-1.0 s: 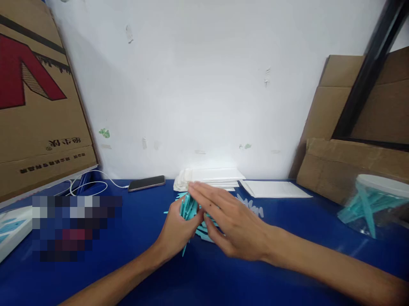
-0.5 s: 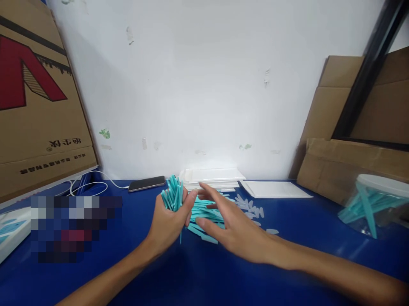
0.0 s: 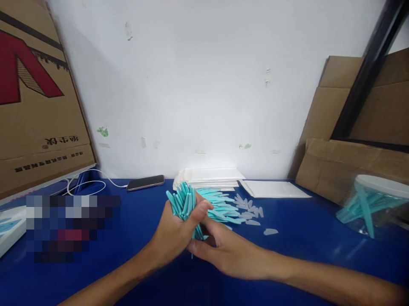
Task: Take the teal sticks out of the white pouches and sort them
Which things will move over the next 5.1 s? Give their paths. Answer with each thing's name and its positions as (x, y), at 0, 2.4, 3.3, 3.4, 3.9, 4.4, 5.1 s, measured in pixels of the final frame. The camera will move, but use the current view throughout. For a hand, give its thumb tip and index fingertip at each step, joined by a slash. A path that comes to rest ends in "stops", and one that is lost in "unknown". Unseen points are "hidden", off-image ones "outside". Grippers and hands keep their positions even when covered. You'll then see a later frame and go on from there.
bunch of teal sticks: (184, 206) (292, 210) (305, 216) stops
left hand: (207, 199)/(204, 212) (205, 218)/(205, 218) (178, 228)/(196, 201) (180, 226)/(195, 203) (184, 222)/(189, 210) (190, 216)/(189, 208) (180, 202)/(182, 206)
right hand: (186, 248)/(178, 220) (325, 214)/(296, 204) (323, 204)/(295, 190) (298, 196)/(281, 183) (233, 202)/(225, 196) (237, 200)/(227, 194) (248, 187)/(238, 187)

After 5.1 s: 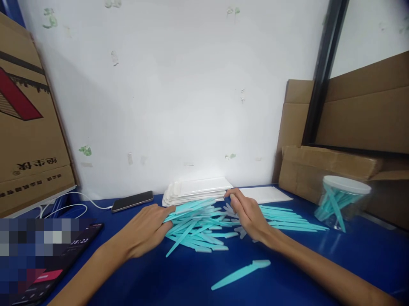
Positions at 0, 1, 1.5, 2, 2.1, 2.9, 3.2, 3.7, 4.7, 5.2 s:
bunch of teal sticks: (190, 209) (189, 200) (190, 201) (183, 224) (187, 217) (191, 225) (193, 225) (222, 207) (208, 223) (210, 220)
left hand: (169, 219)/(172, 223) (179, 223)/(171, 225) (194, 225)/(195, 224) (201, 232)/(202, 219) (203, 236)/(205, 223) (203, 239)/(202, 220) (205, 240)/(206, 222) (190, 231)/(197, 209) (199, 219)/(198, 212) (200, 220)/(197, 212)
right hand: (233, 198)/(225, 198) (210, 231)/(205, 214) (180, 202)/(180, 206) (163, 240)/(175, 237) (168, 228)/(180, 240) (167, 239)/(175, 239) (172, 233)/(178, 241) (200, 210)/(209, 218) (201, 233)/(216, 250) (204, 231)/(210, 248)

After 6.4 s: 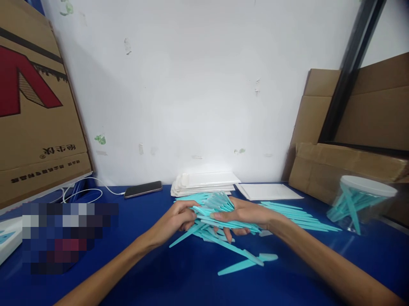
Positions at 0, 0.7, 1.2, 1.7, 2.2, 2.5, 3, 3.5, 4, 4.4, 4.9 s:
bunch of teal sticks: (219, 211) (221, 212) (222, 209) (222, 206) (220, 206) (218, 205) (216, 205) (218, 201) (219, 199) (218, 200) (221, 210)
handful of clear plastic caps: hidden hidden (160, 195) (175, 207) hidden hidden hidden (173, 203) (169, 208) (167, 205) (177, 210)
left hand: (200, 216)/(201, 222) (205, 210)/(205, 219) (169, 185)/(163, 195) (181, 201)/(174, 207) (188, 213)/(183, 206) (203, 209)/(203, 219) (202, 203)/(201, 218) (178, 192)/(173, 202) (175, 197)/(171, 202) (177, 196)/(169, 204) (181, 202)/(184, 203)

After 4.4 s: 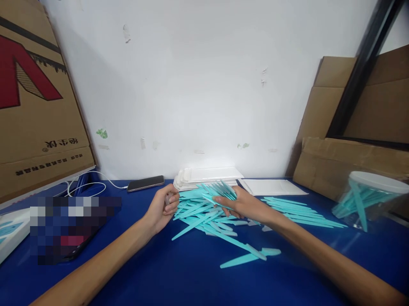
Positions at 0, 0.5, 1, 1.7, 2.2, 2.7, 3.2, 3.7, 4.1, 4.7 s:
bunch of teal sticks: (221, 195) (223, 205) (223, 216) (225, 213) (226, 213) (246, 201) (275, 168) (282, 165) (281, 164) (274, 180)
handful of clear plastic caps: (169, 199) (179, 204) (190, 210) (190, 206) (195, 209) hidden hidden hidden (258, 204) (255, 205)
left hand: (179, 190)/(171, 197) (183, 196)/(186, 197) (211, 211)/(203, 220) (209, 208)/(196, 217) (213, 210)/(200, 219) (196, 193)/(186, 203) (231, 197)/(220, 208) (263, 202)/(253, 206) (267, 193)/(264, 204) (265, 166)/(264, 166)
right hand: (215, 201)/(224, 208) (215, 209)/(223, 223) (214, 228)/(214, 241) (217, 225)/(213, 238) (223, 226)/(220, 241) (241, 206)/(240, 218) (264, 161)/(256, 171) (271, 157)/(264, 166) (270, 158)/(265, 166) (274, 184)/(267, 196)

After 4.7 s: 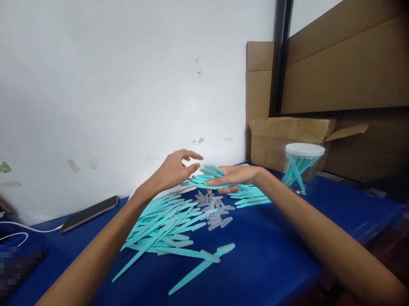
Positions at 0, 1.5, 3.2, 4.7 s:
bunch of teal sticks: (212, 177) (228, 180) (239, 181) (250, 187)
left hand: (201, 164)/(205, 164) (208, 195)/(201, 200) (207, 159)/(207, 158) (210, 189)/(210, 195)
right hand: (208, 184)/(211, 195) (224, 185)/(238, 190) (233, 186)/(248, 188) (246, 190)/(240, 179)

